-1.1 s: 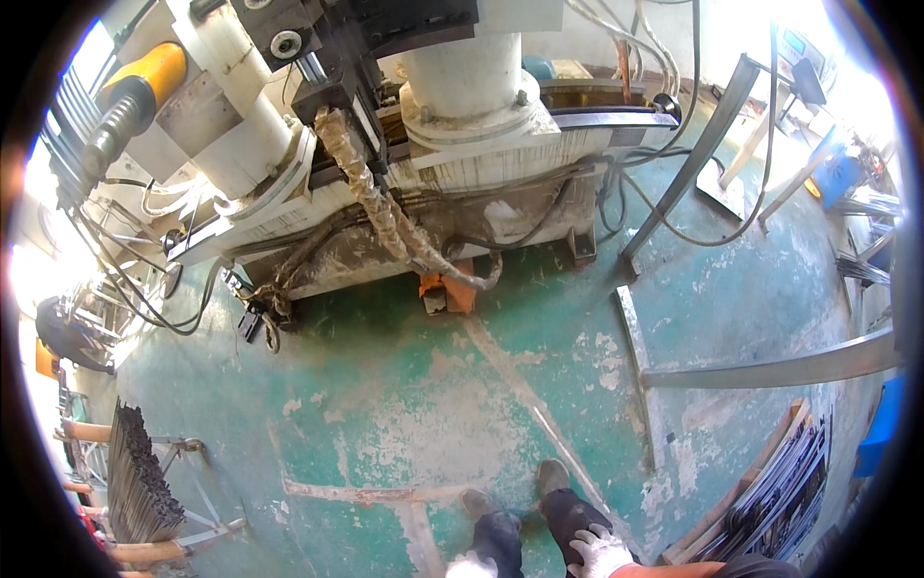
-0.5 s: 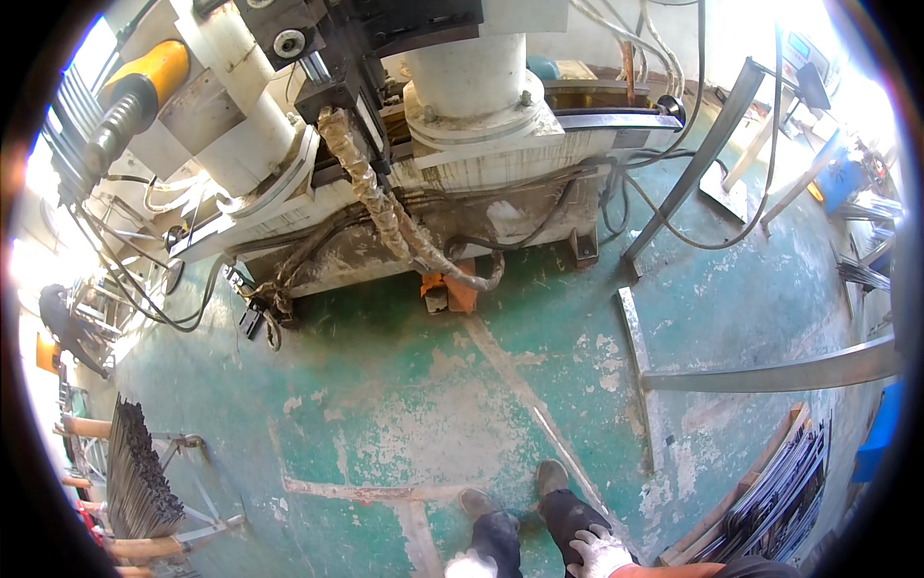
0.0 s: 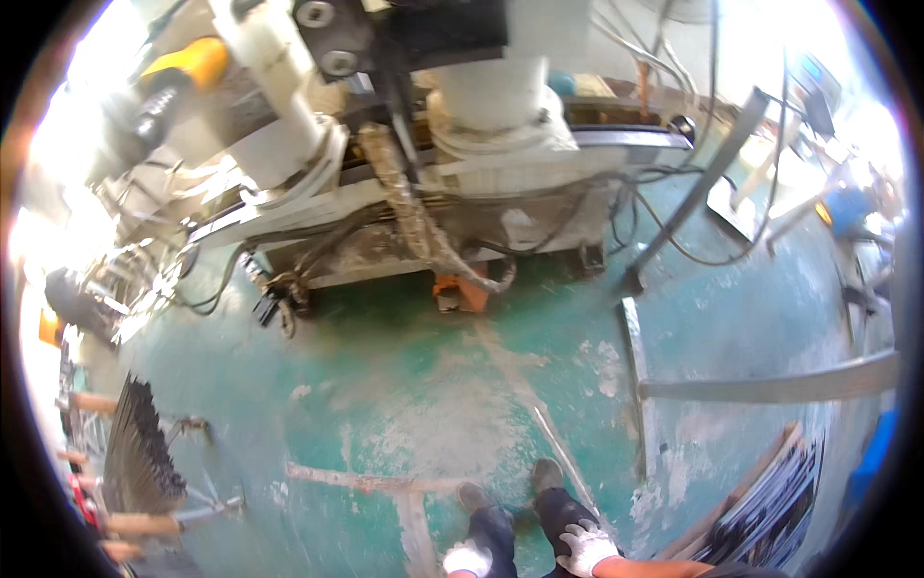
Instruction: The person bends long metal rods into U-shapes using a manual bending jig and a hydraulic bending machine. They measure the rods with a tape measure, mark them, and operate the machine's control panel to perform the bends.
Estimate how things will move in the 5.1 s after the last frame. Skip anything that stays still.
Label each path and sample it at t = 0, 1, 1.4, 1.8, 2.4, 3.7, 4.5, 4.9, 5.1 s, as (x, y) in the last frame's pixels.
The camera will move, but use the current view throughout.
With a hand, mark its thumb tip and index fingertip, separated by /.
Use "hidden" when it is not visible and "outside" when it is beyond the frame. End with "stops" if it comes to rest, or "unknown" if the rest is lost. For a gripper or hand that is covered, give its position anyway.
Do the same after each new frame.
left hand: (483, 544)/(471, 542) outside/(476, 577) (470, 577)/(470, 573) (466, 569)/(465, 564) (470, 563)/(473, 561) outside/(423, 575) outside stops
right hand: (566, 554)/(568, 531) (443, 98)/(459, 56) (485, 249)/(480, 187) (583, 446)/(579, 410) (485, 306)/(478, 212) (607, 513)/(609, 492) (499, 453)/(513, 348) (602, 450)/(628, 362) (620, 459)/(635, 411)

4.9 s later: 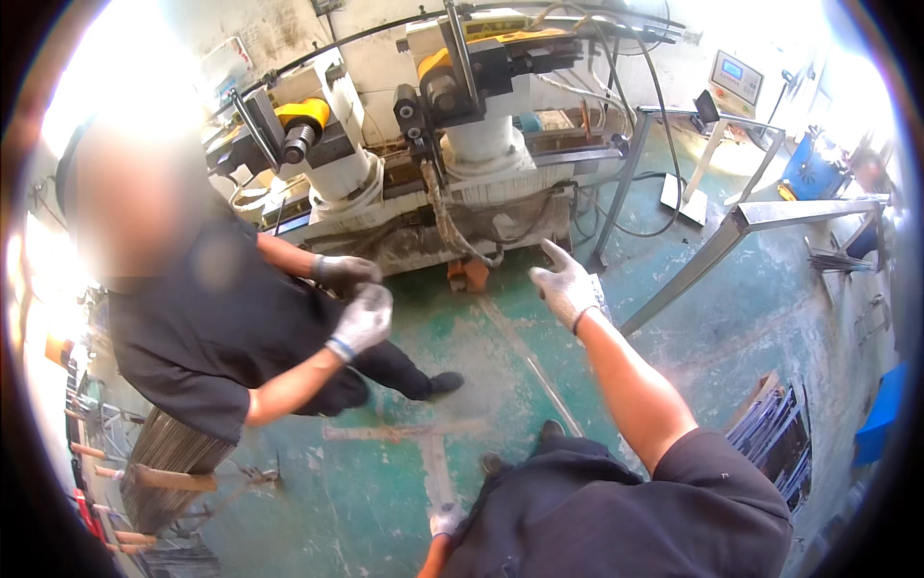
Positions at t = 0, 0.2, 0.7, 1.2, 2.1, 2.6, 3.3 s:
left hand: (457, 504)/(453, 506) (461, 509)/(455, 511) (456, 493)/(450, 494) (395, 491)/(397, 491) (377, 466)/(379, 465) (360, 445)/(360, 445) (372, 450)/(371, 448)
right hand: (536, 277)/(546, 248) (571, 326)/(578, 304) (593, 456)/(600, 443) (565, 491)/(573, 480) (526, 474)/(531, 471) (508, 494)/(519, 491) (501, 497)/(514, 496)

